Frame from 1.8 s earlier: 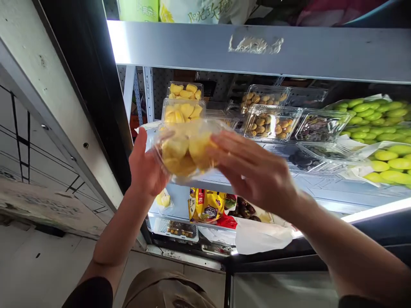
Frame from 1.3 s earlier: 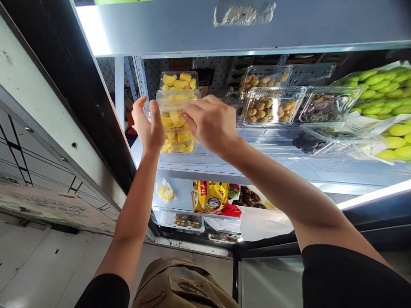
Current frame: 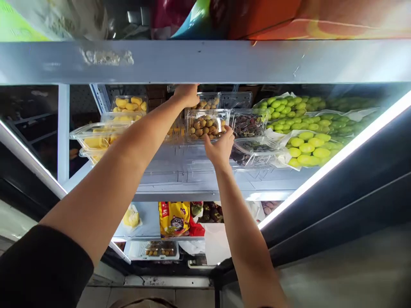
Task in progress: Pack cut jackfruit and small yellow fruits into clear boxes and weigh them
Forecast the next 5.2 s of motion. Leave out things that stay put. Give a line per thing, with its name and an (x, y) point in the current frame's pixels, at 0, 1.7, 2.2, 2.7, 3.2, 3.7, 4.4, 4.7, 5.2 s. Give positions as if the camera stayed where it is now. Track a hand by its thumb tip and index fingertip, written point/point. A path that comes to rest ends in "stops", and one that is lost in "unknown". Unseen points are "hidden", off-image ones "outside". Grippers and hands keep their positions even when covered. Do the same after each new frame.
clear box of brown longans: (207, 126) (158, 131) hidden hidden hidden (168, 127) stops
clear box of brown longans: (205, 101) (158, 107) (151, 110) hidden hidden hidden hidden hidden (171, 85)
shallow clear box of longans: (168, 250) (168, 250) (168, 250) (168, 250) (168, 250) (168, 250) (152, 253) (146, 254) outside
shallow clear box of longans: (153, 250) (153, 250) (153, 250) (153, 250) (153, 250) (153, 250) (137, 254) (133, 256) outside
left hand: (197, 101)/(198, 86) (153, 97)/(145, 99) (135, 115)/(132, 100) (117, 283)/(122, 284) (146, 267)/(141, 269) (142, 289)/(143, 279) (142, 253)/(139, 250) (138, 247)/(136, 248) outside
right hand: (206, 135)/(223, 123) (171, 139)/(179, 132) unknown

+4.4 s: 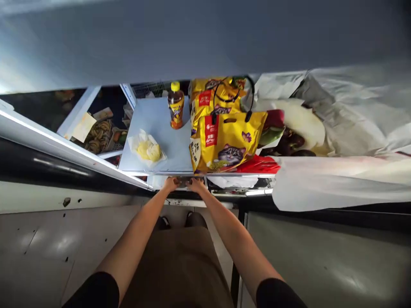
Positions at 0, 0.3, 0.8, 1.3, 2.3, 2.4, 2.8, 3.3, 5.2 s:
shallow clear box of longans: (193, 185) (189, 182) (293, 297) hidden hidden hidden hidden hidden hidden
shallow clear box of longans: (179, 182) (177, 182) (160, 238) (189, 251) hidden hidden hidden hidden hidden
left hand: (180, 185)/(177, 183) (177, 180)/(174, 180) (158, 229)/(155, 229) (172, 237)/(168, 232) unknown

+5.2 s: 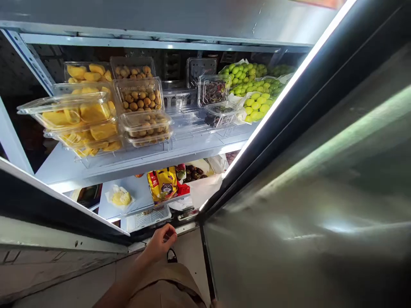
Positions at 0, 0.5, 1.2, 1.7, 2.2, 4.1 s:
fogged glass fridge door: (321, 214) (341, 220) (387, 234) (194, 136) (220, 122) (299, 145)
left hand: (179, 234)/(175, 238) outside unknown

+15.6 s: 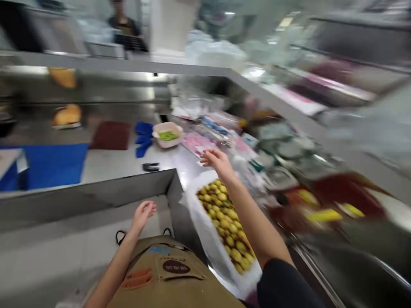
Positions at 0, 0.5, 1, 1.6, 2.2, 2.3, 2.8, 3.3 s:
left hand: (154, 205)/(153, 206) (44, 235)/(48, 234) outside outside outside outside outside outside

